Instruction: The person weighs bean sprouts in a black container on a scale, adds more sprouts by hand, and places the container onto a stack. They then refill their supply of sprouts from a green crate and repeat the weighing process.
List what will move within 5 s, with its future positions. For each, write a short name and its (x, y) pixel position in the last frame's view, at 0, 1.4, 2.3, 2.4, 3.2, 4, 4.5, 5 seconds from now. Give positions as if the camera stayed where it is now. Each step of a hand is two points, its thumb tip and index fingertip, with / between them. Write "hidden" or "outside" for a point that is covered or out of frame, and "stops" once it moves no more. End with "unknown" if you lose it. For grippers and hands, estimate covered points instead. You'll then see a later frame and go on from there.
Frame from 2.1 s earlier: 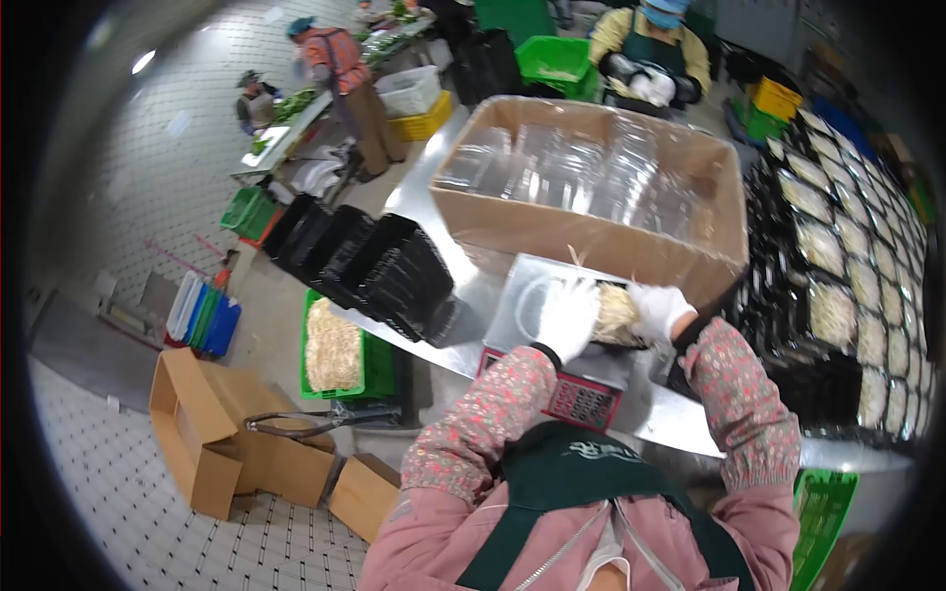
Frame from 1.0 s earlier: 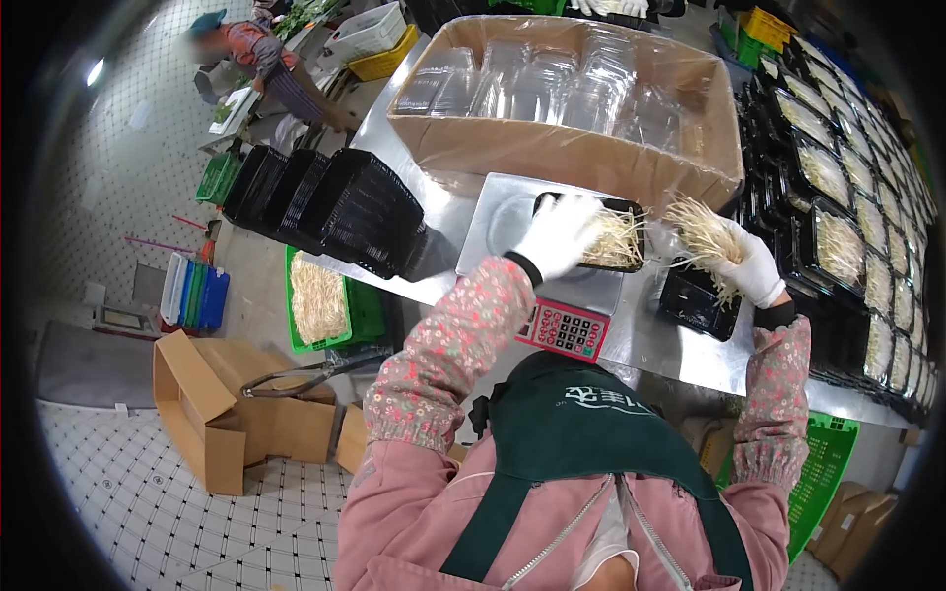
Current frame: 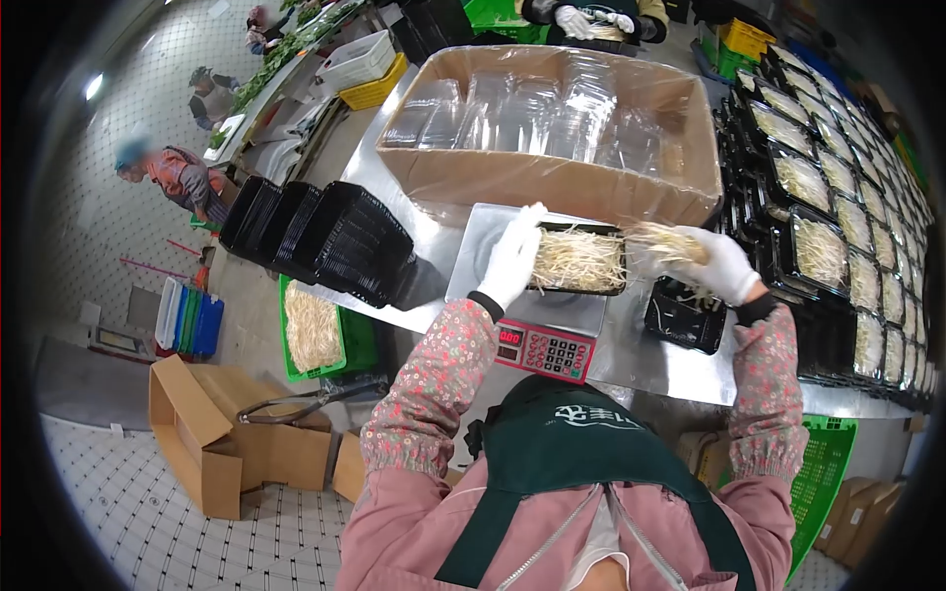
handful of bean sprouts: (668, 247) (671, 316) stops
clear plastic lid: hidden hidden hidden hidden hidden hidden (627, 141) (643, 207)
left hand: (535, 233)/(540, 212) (514, 225)/(517, 202) (593, 282)/(590, 241) (595, 286)/(591, 238) (560, 273)/(558, 245) (570, 270)/(567, 240) (479, 265)/(487, 238) (433, 255)/(440, 234)
right hand: (680, 267)/(676, 234) (679, 340)/(683, 288) (643, 265)/(647, 263) (672, 262)/(675, 259) (568, 279)/(582, 243) (562, 264)/(570, 232) (603, 166)/(613, 138) (665, 174)/(652, 170)

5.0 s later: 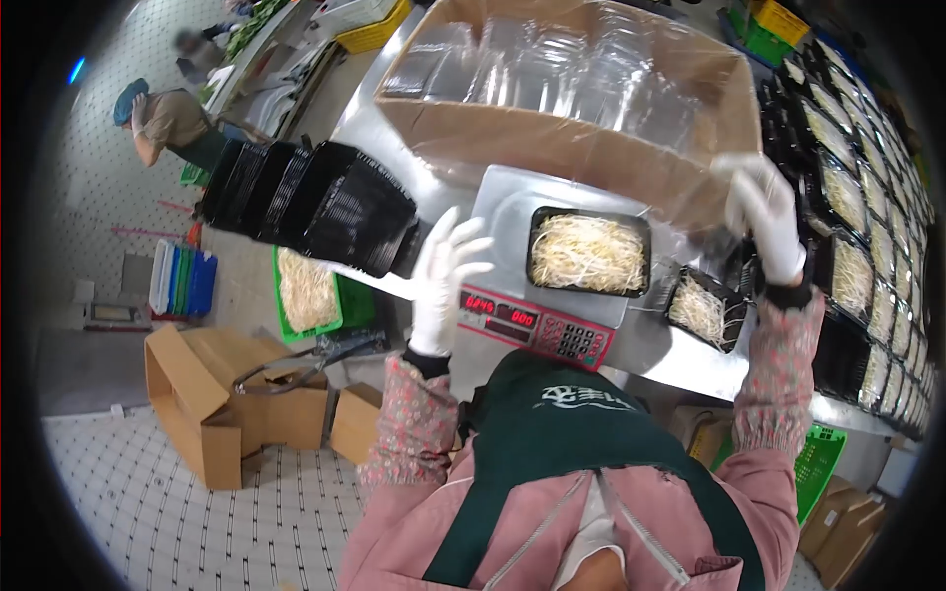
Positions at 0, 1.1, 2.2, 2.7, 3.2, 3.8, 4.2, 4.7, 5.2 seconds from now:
black tray of bean sprouts: (588, 251) (587, 255) (754, 351) (761, 344) (757, 335) (755, 338) (755, 338) (755, 338) hidden
clear plastic lid: (702, 214) (587, 250) (754, 349) (761, 342) (757, 332) (757, 337) (757, 337) (757, 337) hidden
left hand: (446, 245)/(452, 213) (534, 237)/(524, 226) (709, 363)/(718, 351) (694, 327)/(698, 306) (692, 285)/(691, 252) (635, 333)/(629, 299) (706, 409)/(722, 392) (793, 475)/(810, 467) (752, 453)/(770, 447)
right hand: (732, 179)/(716, 170) (642, 242)/(651, 247) (760, 371)/(756, 380) (772, 341)/(795, 328) (754, 335)/(781, 316) (771, 359)/(795, 351) (750, 458)/(773, 458) (769, 560)/(775, 572) (745, 484)/(762, 478)

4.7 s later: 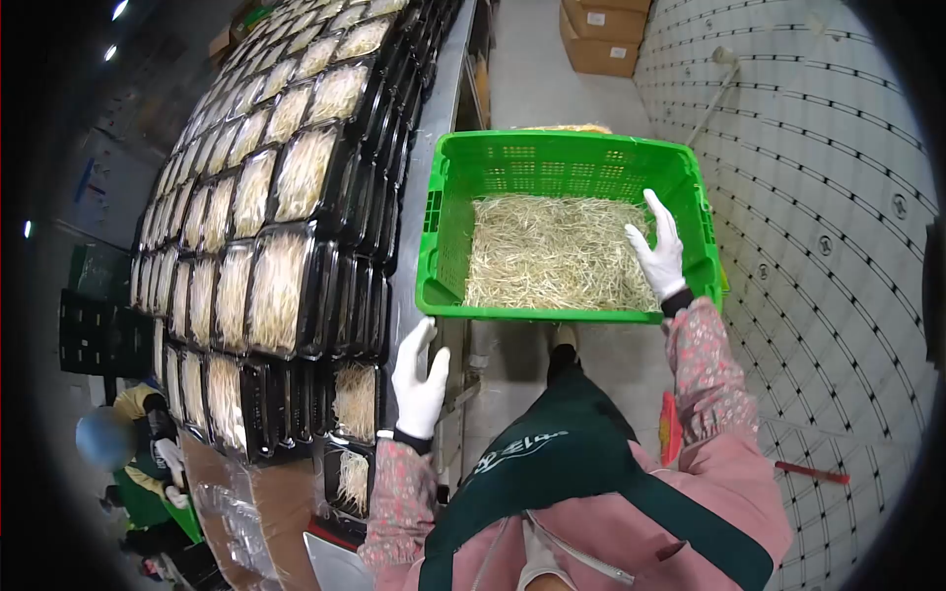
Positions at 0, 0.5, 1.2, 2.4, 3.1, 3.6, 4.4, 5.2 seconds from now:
left hand: (445, 353)/(426, 322) (499, 304)/(498, 255) (507, 306)/(509, 253) (574, 236)/(568, 206) (575, 304)/(573, 282) (584, 271)/(565, 251) (561, 263)/(554, 252) (581, 267)/(575, 247)
right hand: (628, 229)/(650, 192) (542, 290)/(538, 247) (531, 296)/(529, 265) (598, 236)/(587, 209) (596, 289)/(585, 272) (586, 262)/(586, 243) (613, 232)/(609, 220) (620, 255)/(616, 249)

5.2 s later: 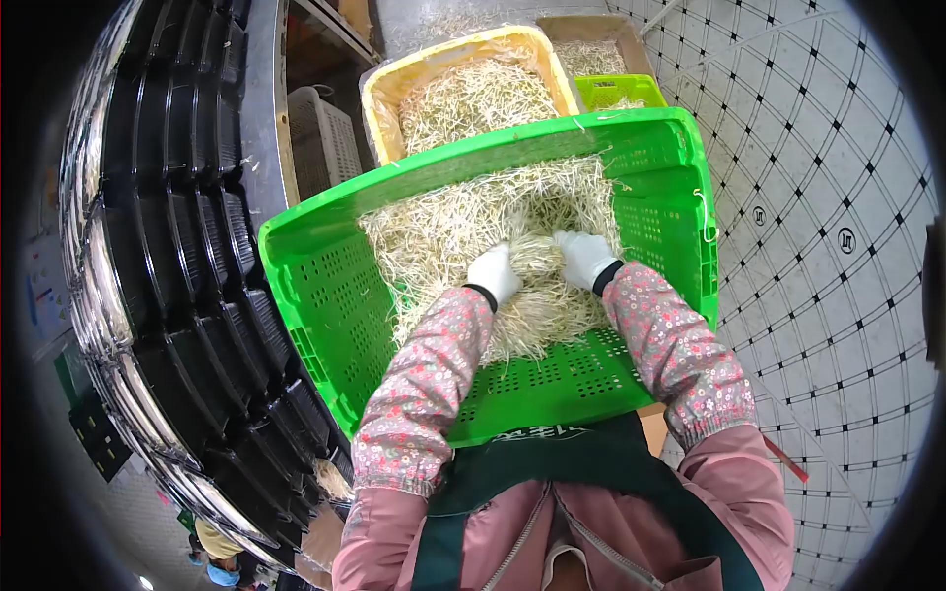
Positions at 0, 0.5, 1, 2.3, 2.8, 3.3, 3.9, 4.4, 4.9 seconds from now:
black tray of bean sprouts: hidden hidden hidden (358, 507) outside (397, 590) outside stops
handful of bean sprouts: (535, 259) (522, 293) (493, 319) (367, 489) outside outside outside stops
left hand: (516, 280)/(505, 246) (510, 316)/(506, 267) (472, 355)/(461, 320) (374, 523)/(367, 521) outside/(387, 590) outside outside (395, 585)/(380, 585) outside
right hand: (569, 260)/(564, 247) (555, 276)/(530, 240) (511, 336)/(501, 263) (402, 489)/(352, 460) outside (409, 579)/(393, 581) outside (385, 579)/(377, 577) outside

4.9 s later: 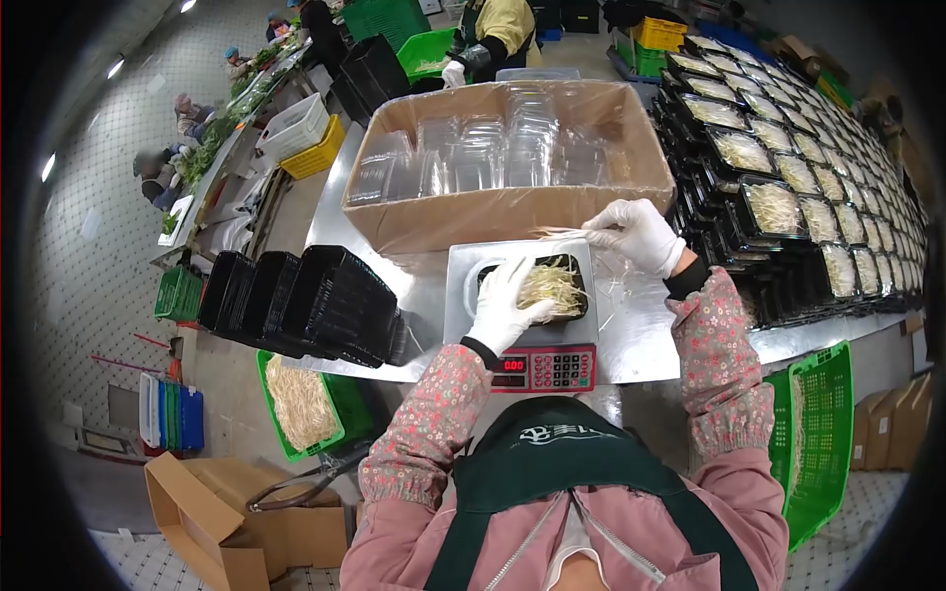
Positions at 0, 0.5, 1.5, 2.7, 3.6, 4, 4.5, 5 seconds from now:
black tray of bean sprouts: (534, 290) (526, 292) (536, 288) (530, 291) (539, 288) (522, 289) (500, 307) (507, 304)
handful of bean sprouts: (544, 288) (518, 294) (550, 288) (527, 292) (543, 289) (526, 291) (509, 310) (516, 309)
left hand: (546, 304)/(529, 260) (508, 303)/(489, 268) (554, 307)/(541, 265) (498, 327)/(463, 290) (534, 325)/(523, 259) (540, 308)/(532, 270) (534, 311)/(524, 267) (548, 302)/(536, 256)
right hand: (591, 239)/(589, 230) (532, 302)/(522, 273) (597, 269)/(596, 267) (558, 281)/(553, 275) (585, 255)/(585, 235) (535, 295)/(543, 256) (581, 288)/(593, 254) (630, 285)/(627, 276)

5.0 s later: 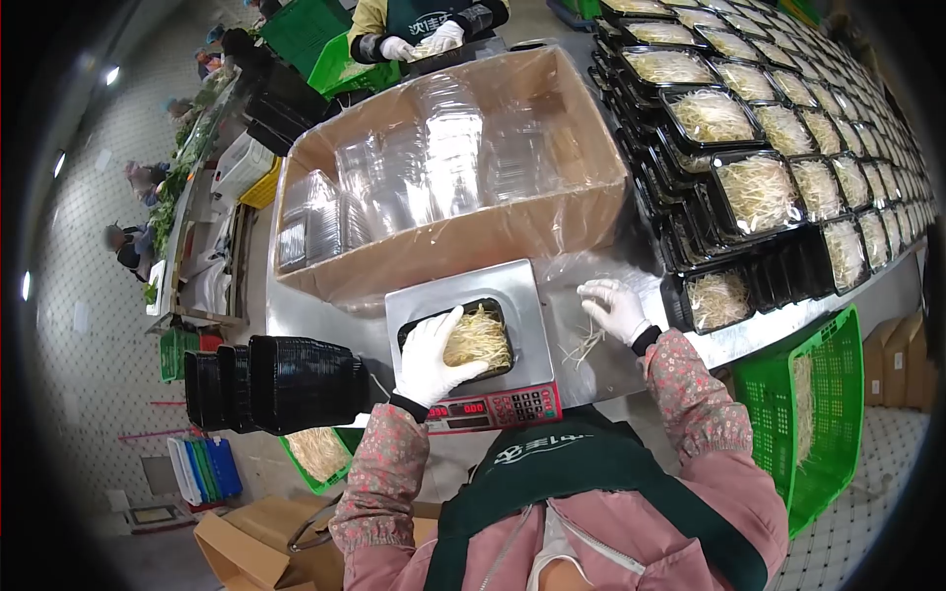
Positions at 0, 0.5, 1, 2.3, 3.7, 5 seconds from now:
black tray of bean sprouts: (457, 343) (467, 353) (467, 353) (467, 353) (461, 340) (734, 295)
handful of bean sprouts: (470, 341) (469, 355) (469, 355) (469, 355) (463, 338) (734, 295)
clear plastic lid: hidden hidden hidden (522, 148) (457, 340) (735, 292)
left hand: (481, 363)/(458, 314) (500, 223)/(493, 203) (489, 216)/(481, 203) (351, 410)/(344, 395) (404, 353)/(398, 342) (482, 346)/(476, 321)
right hand: (586, 305)/(582, 293) (550, 260)/(539, 259) (562, 232)/(555, 230) (542, 127)/(546, 118) (492, 321)/(509, 315) (638, 329)/(635, 326)

